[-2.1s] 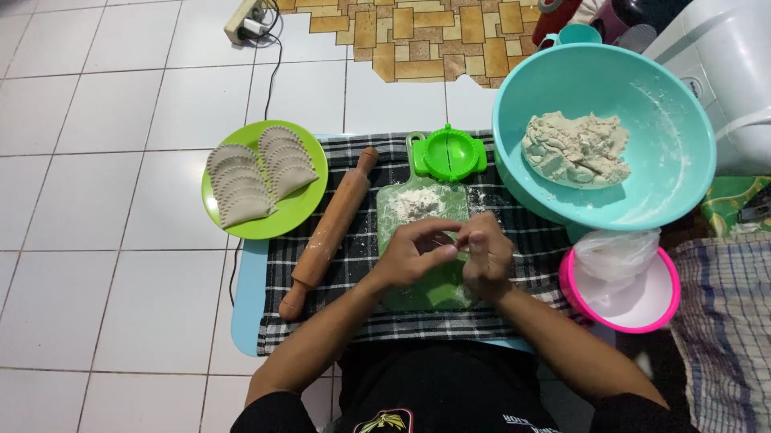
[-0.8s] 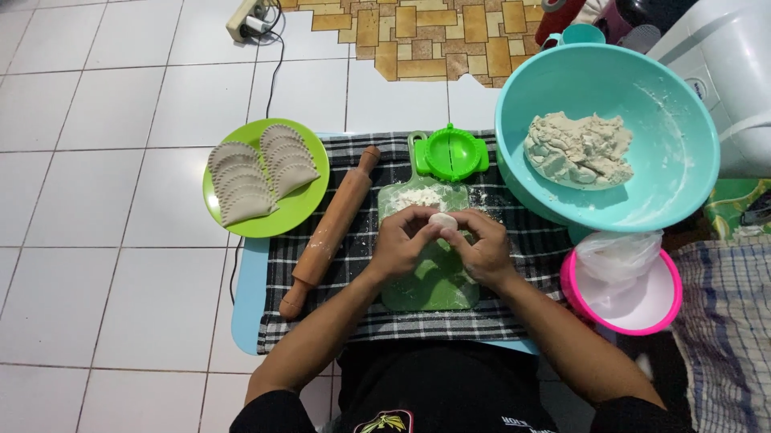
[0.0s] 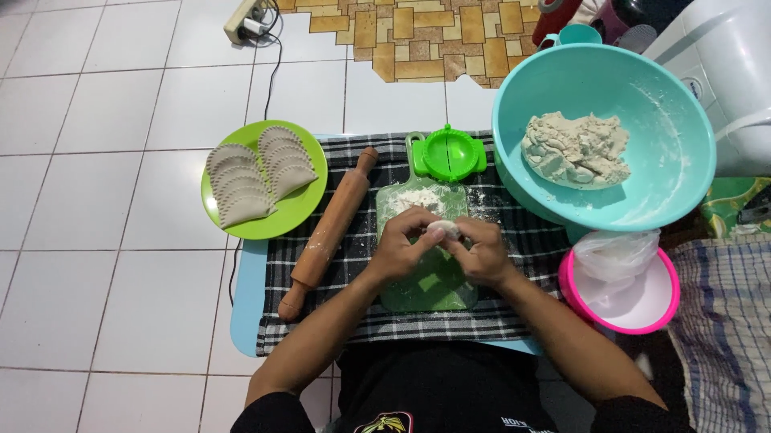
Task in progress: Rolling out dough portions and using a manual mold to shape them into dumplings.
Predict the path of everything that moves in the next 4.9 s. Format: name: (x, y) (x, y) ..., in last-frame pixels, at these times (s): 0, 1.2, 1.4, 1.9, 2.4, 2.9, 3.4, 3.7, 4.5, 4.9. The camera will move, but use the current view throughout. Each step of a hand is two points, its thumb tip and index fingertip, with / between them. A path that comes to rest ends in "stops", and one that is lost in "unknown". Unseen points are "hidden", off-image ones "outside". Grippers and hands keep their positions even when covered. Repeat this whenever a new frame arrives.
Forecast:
left hand: (443, 229)/(444, 225) (437, 223)/(443, 204) (438, 225)/(441, 208) (432, 218)/(432, 216) (443, 233)/(450, 218) (441, 231)/(447, 213) (439, 226)/(442, 217) (445, 230)/(443, 208) (434, 216)/(439, 219) (437, 223)/(435, 225)
right hand: (438, 240)/(445, 245) (440, 227)/(439, 226) (445, 222)/(449, 205) (447, 226)/(449, 205) (446, 223)/(448, 211) (450, 221)/(449, 215) (452, 219)/(450, 213) (451, 217)/(448, 215) (442, 228)/(446, 220) (443, 229)/(445, 224)

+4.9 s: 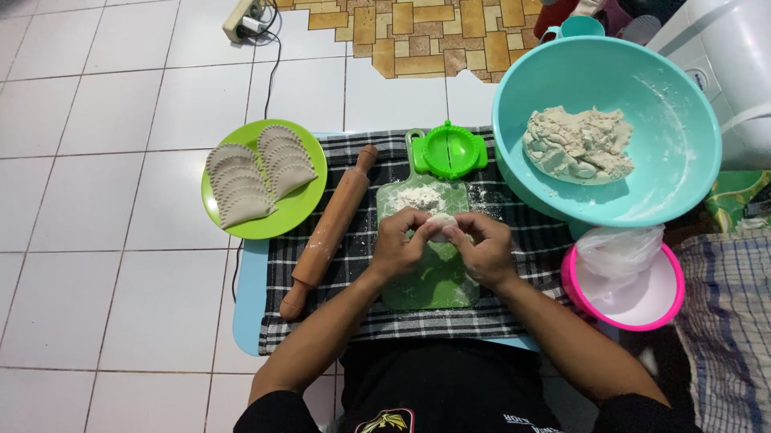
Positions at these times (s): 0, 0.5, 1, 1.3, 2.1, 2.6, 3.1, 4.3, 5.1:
right hand: (444, 227)/(446, 222) (440, 232)/(442, 233) (440, 235)/(440, 237) (444, 233)/(447, 248) (440, 231)/(440, 227) (446, 234)/(451, 249) (445, 225)/(441, 224) (449, 219)/(446, 207) (444, 224)/(439, 221)

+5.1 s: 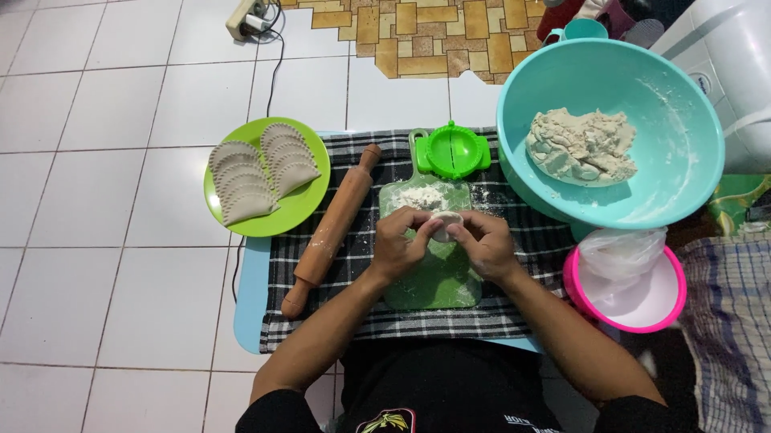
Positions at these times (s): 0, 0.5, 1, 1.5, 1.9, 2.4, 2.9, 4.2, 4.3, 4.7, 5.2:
small piece of dough: (445, 224) (447, 224) (444, 233) (446, 228) (446, 230) (443, 228) (448, 231) (411, 218) (409, 214) (402, 210) (384, 203)
left hand: (440, 222)/(436, 220) (442, 223)/(441, 225) (444, 227)/(434, 245) (437, 220)/(432, 244) (439, 222)/(431, 244) (435, 216)/(437, 216) (446, 230)/(443, 221) (398, 209)/(398, 218) (405, 214)/(396, 207) (386, 197)/(389, 202) (373, 194)/(374, 191)
right hand: (447, 223)/(442, 220) (445, 224)/(444, 228) (443, 235)/(442, 240) (447, 229)/(447, 233) (447, 226)/(444, 233) (449, 225)/(445, 235) (448, 228)/(445, 235) (415, 217)/(416, 216) (421, 215)/(423, 214) (422, 212)/(421, 212) (400, 199)/(403, 207)

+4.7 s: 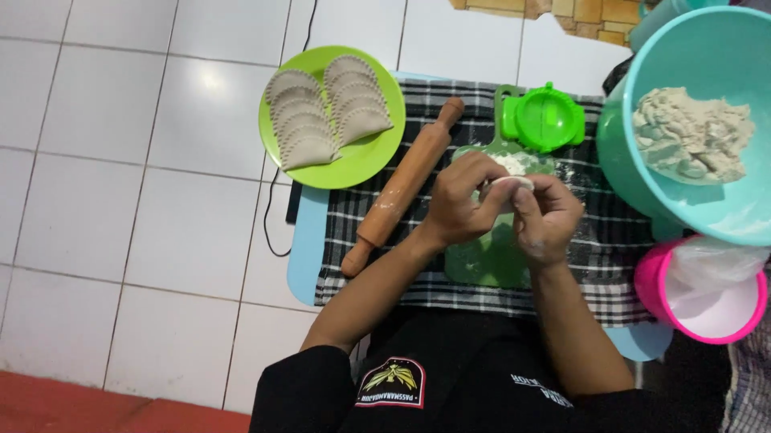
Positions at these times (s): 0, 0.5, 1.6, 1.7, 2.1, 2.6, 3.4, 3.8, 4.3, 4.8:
small piece of dough: (511, 186) (497, 177) (481, 178) (496, 182) (511, 207) (476, 196) (479, 213) (482, 214) (478, 212) (488, 199)
left hand: (515, 176)/(513, 181) (503, 170)/(503, 166) (472, 162)/(468, 164) (487, 162)/(485, 165) (517, 193)/(511, 195) (486, 193)/(474, 180) (494, 209)/(480, 190) (499, 212)/(485, 195) (494, 208)/(480, 190) (503, 199)/(491, 177)
right hand: (521, 188)/(517, 187) (511, 173)/(505, 180) (499, 172)/(503, 185) (508, 175)/(505, 186) (523, 200)/(518, 205) (504, 182)/(509, 165) (513, 220)/(514, 220) (512, 179)/(516, 184) (495, 228)/(507, 204) (463, 275)/(464, 236)

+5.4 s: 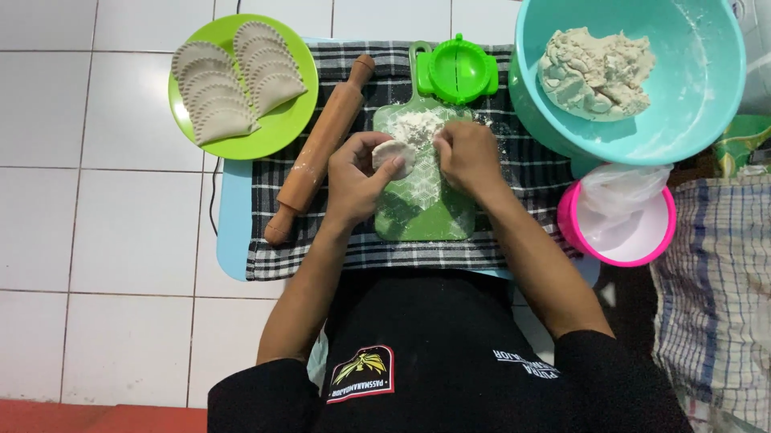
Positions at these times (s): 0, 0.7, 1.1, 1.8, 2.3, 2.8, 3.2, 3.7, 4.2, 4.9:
small piece of dough: (393, 159) (389, 158) (391, 157) (424, 177) stops
wooden rolling pin: (320, 149) (320, 149) (320, 149) (320, 149) (320, 149) (320, 149) (320, 149) (322, 149) (321, 150) (410, 153)
left hand: (402, 155)/(390, 137) (401, 153)/(388, 136) (403, 155)/(390, 137) (427, 176)/(424, 149) (425, 185)/(431, 182) (442, 213)/(433, 181) (428, 188)/(427, 171) (341, 165)/(309, 153) (336, 169)/(300, 168) (389, 180)/(386, 142)
right hand: (435, 143)/(439, 147) (436, 175)/(438, 160) (417, 204)/(440, 168) (453, 159)/(460, 137) (436, 136)/(436, 133) (431, 129)/(434, 133) (433, 143)/(439, 139) (429, 177)/(431, 172) (396, 208)/(414, 166) (449, 161)/(449, 149)

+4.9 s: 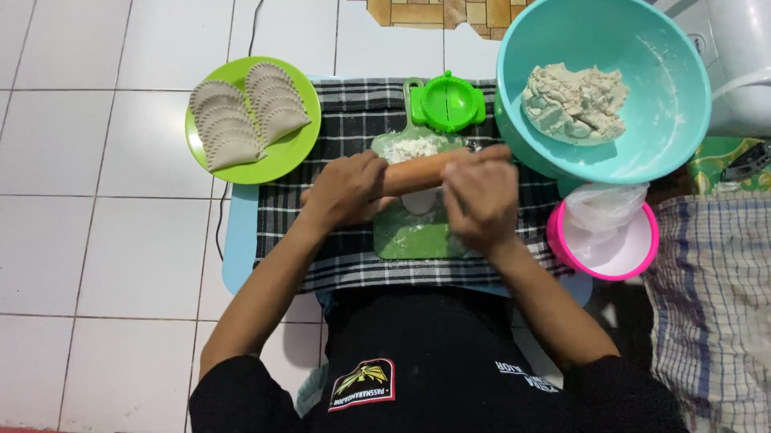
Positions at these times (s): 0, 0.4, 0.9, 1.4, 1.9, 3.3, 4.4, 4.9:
wooden rolling pin: (407, 176) (407, 182) (408, 187) (406, 200) (405, 211) (408, 227) (393, 173) (404, 185)
left hand: (387, 201)/(384, 165) (405, 197)/(389, 163) (412, 196)/(383, 158) (414, 226)/(382, 174) (410, 248)/(374, 183) (393, 254)/(391, 215) (379, 203)/(366, 167) (395, 207)/(386, 172)
right hand: (442, 181)/(442, 170) (438, 160)/(455, 138) (439, 160)/(452, 130) (437, 185)/(458, 145) (437, 217)/(466, 173) (415, 202)/(405, 190) (445, 201)/(447, 190) (437, 149)/(451, 133)

